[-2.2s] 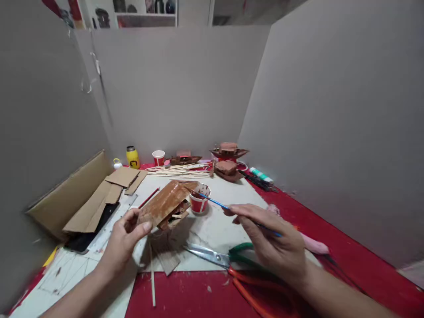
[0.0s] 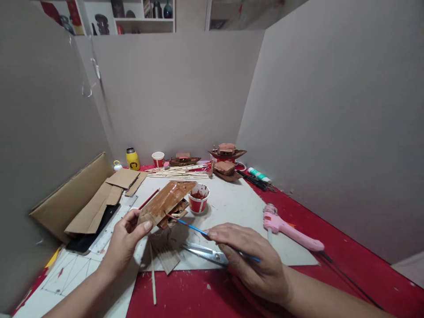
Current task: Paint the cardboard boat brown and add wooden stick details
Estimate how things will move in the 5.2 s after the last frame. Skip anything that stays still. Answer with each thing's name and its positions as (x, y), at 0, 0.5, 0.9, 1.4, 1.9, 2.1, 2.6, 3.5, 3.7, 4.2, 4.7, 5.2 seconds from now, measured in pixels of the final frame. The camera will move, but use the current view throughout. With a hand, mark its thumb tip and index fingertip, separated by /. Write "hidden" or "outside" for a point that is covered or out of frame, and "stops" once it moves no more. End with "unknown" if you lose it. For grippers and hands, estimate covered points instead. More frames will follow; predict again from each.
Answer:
blue paintbrush: (212, 237) (206, 243) (217, 239) (221, 237) (212, 240) (225, 226) (214, 229) (226, 219) (220, 236) (248, 200) (241, 207) (238, 212)
left hand: (151, 220)/(149, 218) (151, 221)/(148, 220) (152, 221)/(148, 219) (151, 221)/(147, 218) (152, 222)/(147, 219) (151, 222)/(146, 218) (152, 223)/(147, 220) (150, 223)/(146, 218) (150, 223)/(146, 219) (146, 221)/(138, 213) (146, 230)/(135, 211) (147, 233)/(138, 214)
right hand: (223, 246)/(208, 239) (219, 251)/(204, 244) (228, 244)/(214, 237) (230, 242)/(216, 236) (225, 250)/(209, 242) (231, 232)/(220, 226) (222, 239)/(208, 233) (234, 229)/(224, 223) (229, 242)/(215, 236) (254, 203)/(244, 197) (244, 212)/(236, 205) (243, 219)/(234, 210)

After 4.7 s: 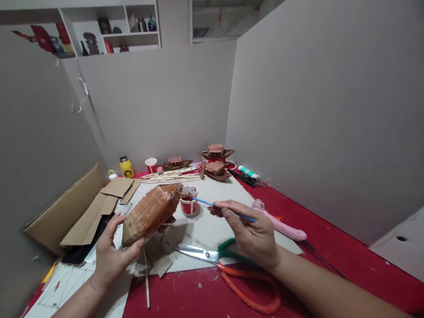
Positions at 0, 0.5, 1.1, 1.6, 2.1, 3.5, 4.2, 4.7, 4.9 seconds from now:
blue paintbrush: (219, 207) (215, 211) (199, 235) (206, 221) (217, 219) (212, 230) (188, 258) (184, 262) (192, 245)
left hand: (138, 237)/(127, 219) (139, 239)/(129, 221) (142, 239)/(132, 223) (145, 242)/(135, 226) (142, 240)/(131, 225) (139, 239)/(128, 223) (141, 236)/(133, 224) (141, 232)/(136, 227) (140, 231)/(136, 229)
right hand: (222, 211)/(214, 205) (220, 217)/(211, 210) (209, 241)/(196, 234) (211, 233)/(202, 222) (224, 229)/(213, 219) (226, 244)/(211, 234) (204, 278)/(181, 266) (198, 278)/(176, 268) (205, 260)/(186, 251)

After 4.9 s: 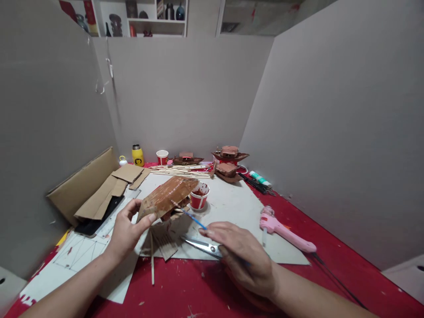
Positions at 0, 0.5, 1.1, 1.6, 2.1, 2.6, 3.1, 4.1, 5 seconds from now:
partly painted cardboard boat: (168, 199) (166, 197) (166, 197) (167, 200) (167, 199) (165, 195) (164, 195) (164, 194) (160, 186)
blue paintbrush: (209, 232) (217, 224) (219, 222) (213, 226) (205, 238) (223, 216) (228, 214) (235, 195) (263, 196)
left hand: (153, 213)/(149, 211) (152, 211)/(150, 210) (152, 212)/(149, 211) (154, 213)/(149, 211) (153, 212)/(149, 209) (151, 209)/(148, 208) (148, 209)/(146, 204) (146, 206)/(146, 199) (139, 201)/(142, 194)
right hand: (219, 248)/(205, 236) (226, 236)/(213, 227) (227, 235)/(216, 222) (222, 237)/(209, 226) (222, 250)/(205, 238) (232, 228)/(222, 216) (236, 224)/(227, 213) (242, 205)/(234, 196) (254, 206)/(259, 192)

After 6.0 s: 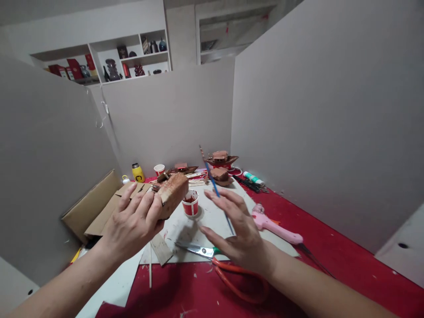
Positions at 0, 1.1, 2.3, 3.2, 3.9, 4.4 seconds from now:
partly painted cardboard boat: (168, 194) (196, 186) (192, 216) (183, 218) (160, 210) (159, 214)
blue paintbrush: (217, 191) (217, 172) (211, 199) (204, 204) (218, 218) (216, 195)
left hand: (160, 214)/(165, 200) (160, 233)/(172, 217) (180, 232)/(190, 202) (170, 230)/(182, 220) (154, 221)/(159, 225) (150, 225)/(157, 232)
right hand: (205, 224)/(213, 197) (199, 204)/(215, 184) (203, 235)/(207, 206) (199, 241)/(203, 216) (236, 225)/(219, 215) (218, 194)/(212, 193)

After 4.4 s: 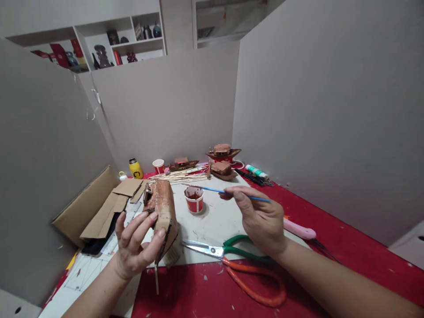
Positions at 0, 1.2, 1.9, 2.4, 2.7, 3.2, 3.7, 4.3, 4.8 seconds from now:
blue paintbrush: (229, 193) (207, 183) (206, 184) (209, 185) (220, 182) (204, 201) (204, 207) (206, 212) (211, 207)
left hand: (153, 228)/(162, 237) (157, 227)/(162, 229) (165, 229)/(161, 224) (159, 225)/(161, 224) (160, 225)/(161, 225) (159, 228)/(164, 232) (159, 230)/(165, 234) (158, 231)/(165, 235) (162, 231)/(170, 235)
right hand: (233, 192)/(224, 190) (208, 180)/(206, 184) (207, 181)/(206, 186) (211, 182)/(210, 183) (223, 176)/(223, 179) (221, 194)/(217, 196) (219, 199)/(213, 202) (221, 206)/(214, 206) (222, 204)/(216, 204)

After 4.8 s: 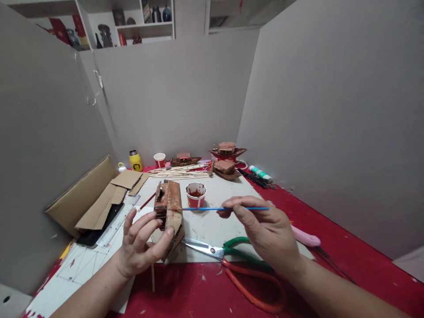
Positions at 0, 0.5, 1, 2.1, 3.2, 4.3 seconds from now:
blue paintbrush: (220, 208) (217, 205) (220, 210) (228, 202) (209, 185) (224, 221)
left hand: (162, 228)/(171, 234) (162, 229)/(172, 235) (163, 230)/(172, 235) (161, 230)/(165, 237) (157, 226)/(161, 230) (157, 229)/(163, 233)
right hand: (233, 206)/(225, 206) (232, 204)/(227, 205) (234, 208)/(228, 209) (239, 202)/(235, 205) (211, 179)/(212, 186) (244, 217)/(239, 217)

